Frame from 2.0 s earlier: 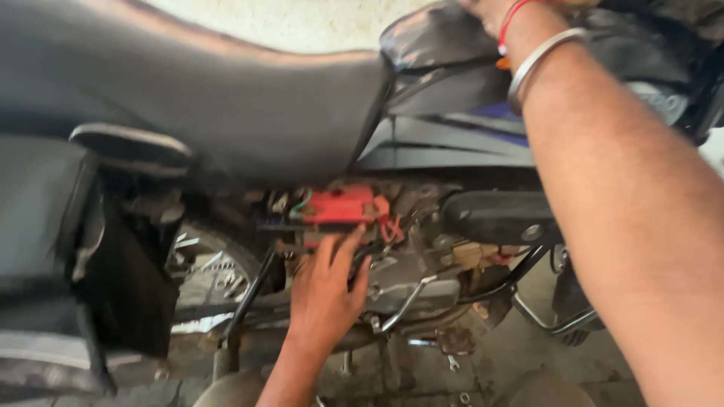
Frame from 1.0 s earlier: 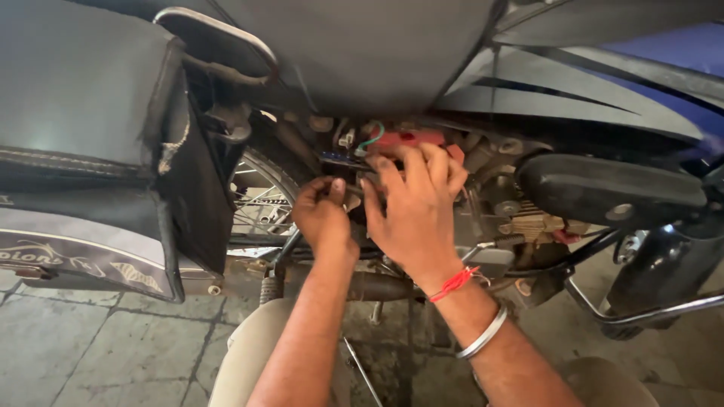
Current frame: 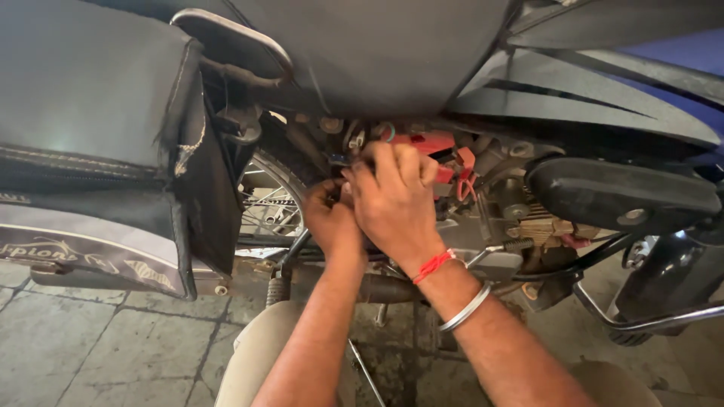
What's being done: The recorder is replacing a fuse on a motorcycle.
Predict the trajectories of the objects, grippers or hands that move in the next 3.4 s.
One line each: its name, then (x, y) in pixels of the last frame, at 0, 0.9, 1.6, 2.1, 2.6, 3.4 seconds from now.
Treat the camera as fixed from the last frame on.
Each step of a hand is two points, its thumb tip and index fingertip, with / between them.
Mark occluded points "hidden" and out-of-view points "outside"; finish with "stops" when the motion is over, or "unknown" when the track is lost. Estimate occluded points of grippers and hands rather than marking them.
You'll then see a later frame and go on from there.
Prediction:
black fuse holder: (343, 162) (354, 161) (357, 159) (357, 162) (356, 164) (365, 163)
left hand: (350, 185)/(347, 185) (331, 148)/(329, 135) (333, 151)/(338, 148) (298, 155)/(297, 152) (332, 155)/(327, 147) (380, 190)/(375, 188)
right hand: (349, 180)/(355, 165) (378, 232)/(375, 205) (392, 342)/(383, 325) (384, 343)/(383, 330) (385, 301)/(391, 289) (414, 296)/(416, 277)

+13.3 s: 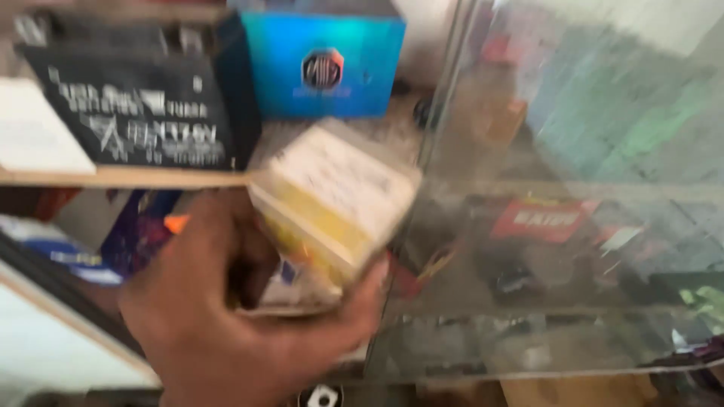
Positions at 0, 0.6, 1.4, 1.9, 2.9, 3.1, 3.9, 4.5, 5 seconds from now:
clear plastic box of yellow fuses: (330, 201) (356, 328) (332, 375) (332, 373) (318, 401) (323, 401) (322, 400) outside (329, 380)
yellow blade fuse: hidden hidden hidden hidden hidden (316, 386) (341, 346) (399, 316) hidden
left hand: (366, 268)/(291, 211) (369, 377)/(306, 294) outside/(334, 359) outside/(342, 388) outside/(322, 397) outside/(323, 401) outside/(319, 400) outside outside/(326, 395)
right hand: (482, 392)/(483, 362) (346, 368)/(373, 270) outside/(309, 307) outside/(318, 314) (339, 397)/(328, 372) (336, 405)/(326, 382) (354, 348)/(360, 330) (421, 317)/(407, 309) (430, 356)/(411, 370)

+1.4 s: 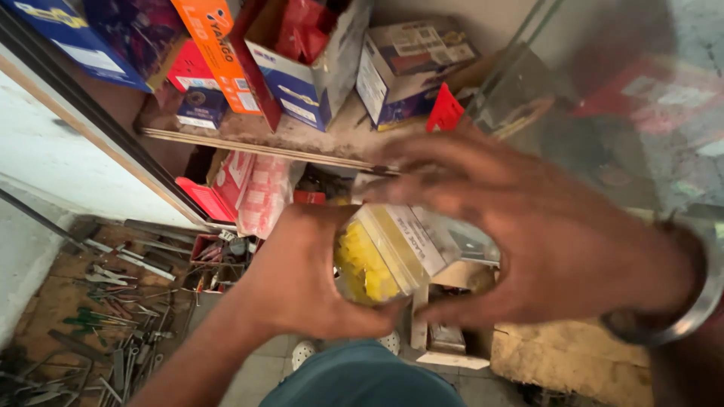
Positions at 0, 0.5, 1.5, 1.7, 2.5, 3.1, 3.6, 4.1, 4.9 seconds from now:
clear plastic box of yellow fuses: (387, 251) (387, 249) (367, 274) (373, 275) (372, 274) (376, 288) (377, 256) (373, 245) (392, 207)
yellow blade fuse: hidden hidden hidden (377, 260) (411, 221) (485, 198) hidden hidden hidden
left hand: (395, 304)/(390, 235) (379, 315)/(393, 266) (349, 333)/(372, 271) (355, 333)/(372, 275) (353, 330)/(369, 273) (351, 351)/(365, 300) (364, 320)/(372, 269) (373, 303)/(384, 259) (404, 290)/(374, 188)
right hand: (420, 314)/(381, 166) (436, 296)/(379, 183) (404, 275)/(396, 247) (398, 282)/(391, 257) (427, 226)/(439, 206) (517, 203)/(497, 191) (504, 249)/(477, 260) (372, 318)/(416, 217) (475, 304)/(505, 323)

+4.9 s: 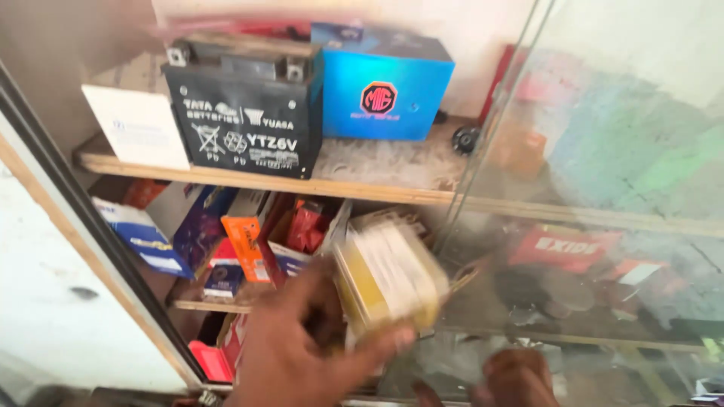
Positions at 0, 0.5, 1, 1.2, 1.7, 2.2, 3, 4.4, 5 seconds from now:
clear plastic box of yellow fuses: (388, 280) (389, 135) hidden hidden hidden hidden hidden hidden hidden
left hand: (404, 339)/(373, 270) (404, 163)/(357, 155) (377, 300)/(382, 304) (381, 372)/(387, 393) outside outside unknown

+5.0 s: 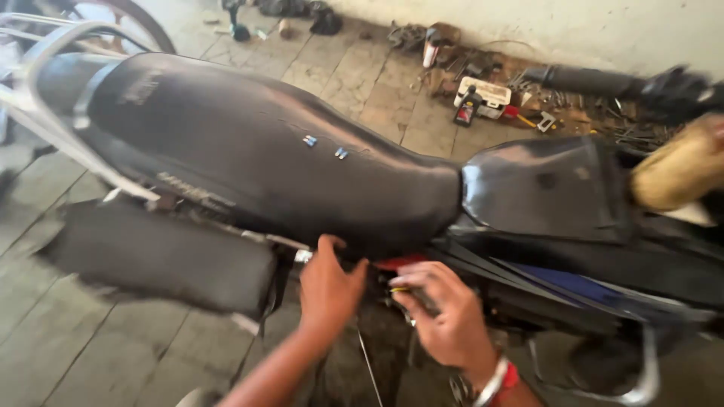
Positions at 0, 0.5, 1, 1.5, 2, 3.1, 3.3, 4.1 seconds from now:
yellow blade fuse: (398, 289) (371, 230) (375, 234) (341, 257) (330, 251) hidden hidden (329, 244)
black fuse holder: hidden (350, 252) (352, 253) (341, 246) (330, 253) stops
left hand: (366, 262)/(340, 243) (374, 258)/(340, 236) (369, 257)/(342, 242) (356, 252)/(334, 240) (352, 249)/(332, 238) stops
right hand: (398, 292)/(401, 279) (369, 219)/(375, 224) (380, 234)/(380, 231) (354, 260)/(346, 259) (338, 255)/(335, 249) (333, 260)/(330, 249) (334, 258)/(330, 250) (334, 260)/(330, 241)

